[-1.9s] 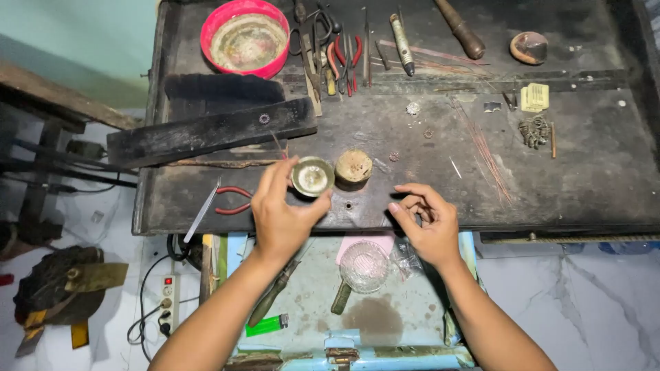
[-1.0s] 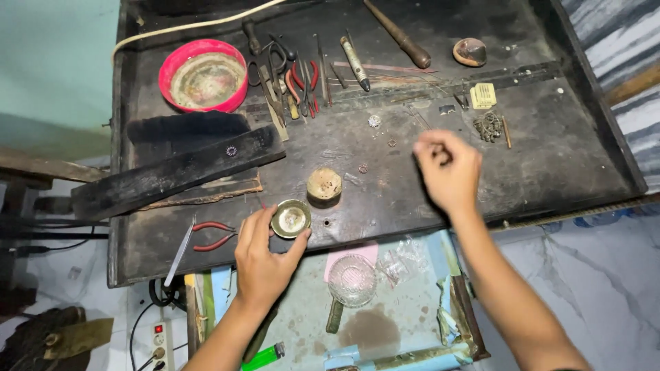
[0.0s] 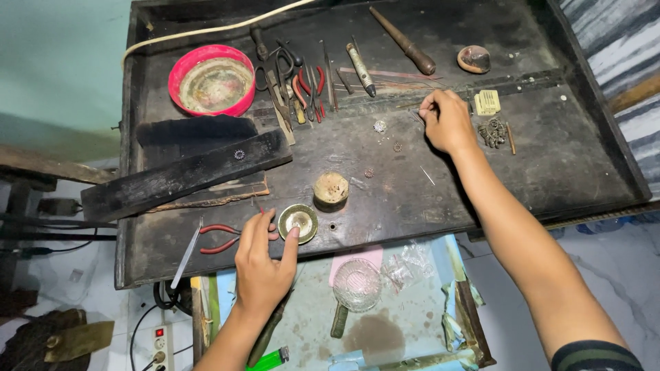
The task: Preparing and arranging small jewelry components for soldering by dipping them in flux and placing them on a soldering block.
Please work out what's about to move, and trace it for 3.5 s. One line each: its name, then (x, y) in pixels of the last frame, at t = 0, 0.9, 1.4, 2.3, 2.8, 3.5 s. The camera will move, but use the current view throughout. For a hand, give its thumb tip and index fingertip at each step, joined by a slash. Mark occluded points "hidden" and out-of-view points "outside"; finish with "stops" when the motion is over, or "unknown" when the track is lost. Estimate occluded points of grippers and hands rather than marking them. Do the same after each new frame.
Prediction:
small round metal flux bowl: (298, 223) (297, 223) (297, 224) (294, 223) (314, 233) (313, 235)
tiny brass-colored metal piece: hidden (398, 199) (387, 208) (389, 196) (388, 188) hidden
left hand: (293, 232)/(275, 212) (293, 234)/(277, 213) (293, 235)/(278, 215) (311, 243)/(281, 210) (335, 249)/(301, 217) (194, 260)/(184, 256)
right hand: (426, 111)/(423, 113) (405, 204)/(421, 181) (393, 212)/(412, 184) (396, 203)/(392, 196) (400, 195)/(398, 184) (382, 222)/(379, 216)

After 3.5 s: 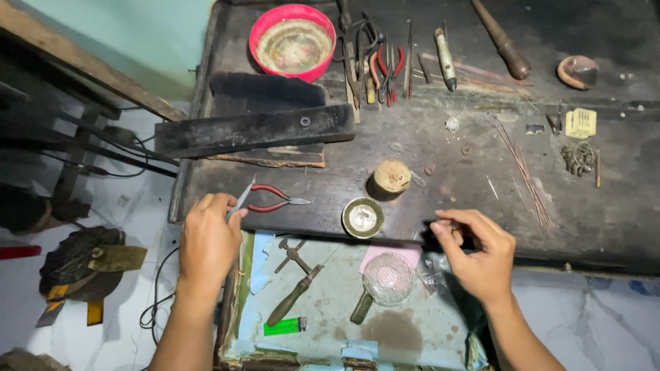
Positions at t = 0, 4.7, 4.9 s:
steel tweezers: (240, 201) (281, 192) (282, 192)
thin red-handled pick: (339, 178) (339, 178) (284, 174)
left hand: (242, 214)/(234, 207) (267, 195)/(271, 190) (273, 194)/(277, 192)
right hand: (438, 222)/(438, 215) (481, 190)/(494, 172) (436, 184)/(443, 160)

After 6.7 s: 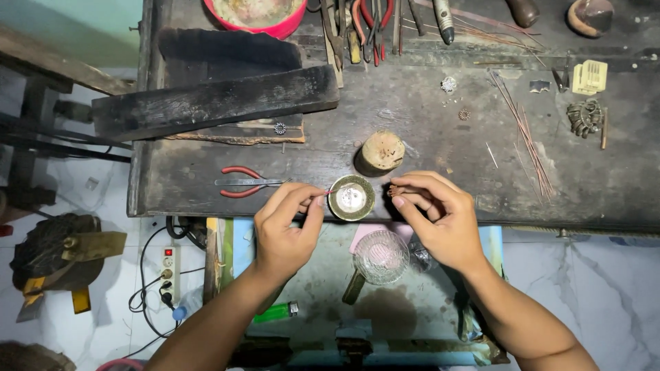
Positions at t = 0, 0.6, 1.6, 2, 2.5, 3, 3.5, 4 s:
thin red-handled pick: (329, 194) (344, 198) (348, 198) (347, 195) (348, 197) (348, 197) (370, 207) (373, 214)
small copper crown setting: (393, 191) (386, 196) (392, 193) (392, 193) (393, 193) (394, 197) (402, 211) (402, 218)
left hand: (318, 196)/(322, 193) (334, 202)/(337, 200) (335, 200)/(336, 203) (335, 198)/(337, 200) (337, 200)/(338, 201) (335, 196)/(337, 199) (351, 204)/(353, 206) (355, 216)/(357, 212)
right hand: (397, 198)/(394, 182) (390, 204)/(388, 188) (395, 200)/(394, 185) (396, 200)/(395, 185) (397, 201)/(395, 184) (400, 203)/(398, 188) (405, 216)/(405, 202) (406, 224)/(402, 209)

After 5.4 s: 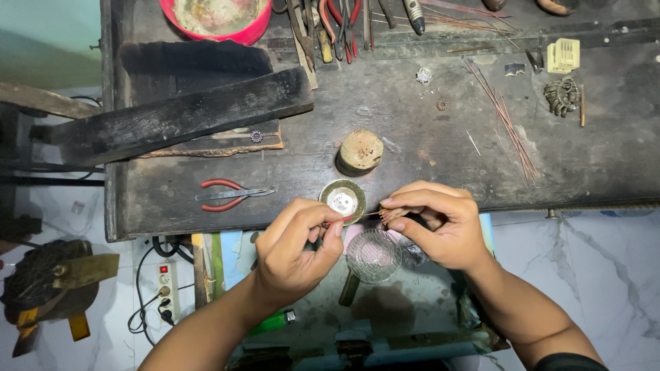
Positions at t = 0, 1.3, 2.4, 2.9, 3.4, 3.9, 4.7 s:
thin red-handled pick: (353, 216) (352, 217) (328, 195) (332, 197) (346, 209) stops
small copper crown setting: (385, 214) (384, 212) (383, 194) (377, 197) (378, 209) stops
left hand: (337, 222)/(338, 217) (341, 217)/(343, 219) (317, 192)/(319, 196) (318, 195)/(321, 201) (331, 208)/(335, 211) stops
right hand: (389, 221)/(385, 206) (385, 216)/(386, 207) (383, 200)/(385, 192) (379, 203)/(380, 192) (378, 212)/(378, 203) stops

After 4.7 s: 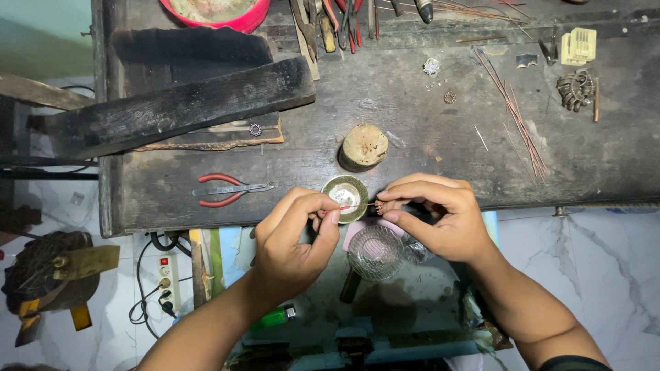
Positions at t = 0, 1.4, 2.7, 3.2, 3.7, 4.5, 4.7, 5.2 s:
thin red-handled pick: (349, 207) (330, 187) (335, 194) (347, 204) stops
small copper crown setting: (381, 206) (385, 193) (380, 196) (378, 205) stops
left hand: (334, 205)/(339, 207) (314, 187)/(317, 191) (321, 192)/(326, 198) (333, 203)/(337, 206) stops

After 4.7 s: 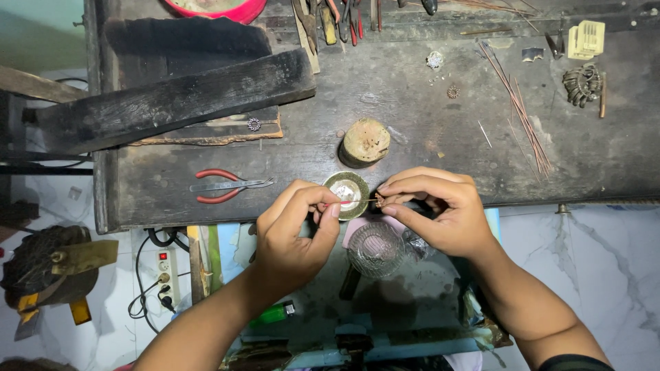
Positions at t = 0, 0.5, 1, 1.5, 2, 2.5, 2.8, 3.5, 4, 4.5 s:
thin red-handled pick: (350, 201) (350, 201) (329, 189) (328, 183) (329, 185) (334, 191) (344, 202) stops
left hand: (335, 200)/(339, 201) (336, 200)/(340, 201) (316, 187)/(320, 192) (315, 184)/(317, 189) (317, 184)/(320, 189) (320, 188)/(325, 195) (326, 198)/(331, 205) (333, 197)/(336, 201) stops

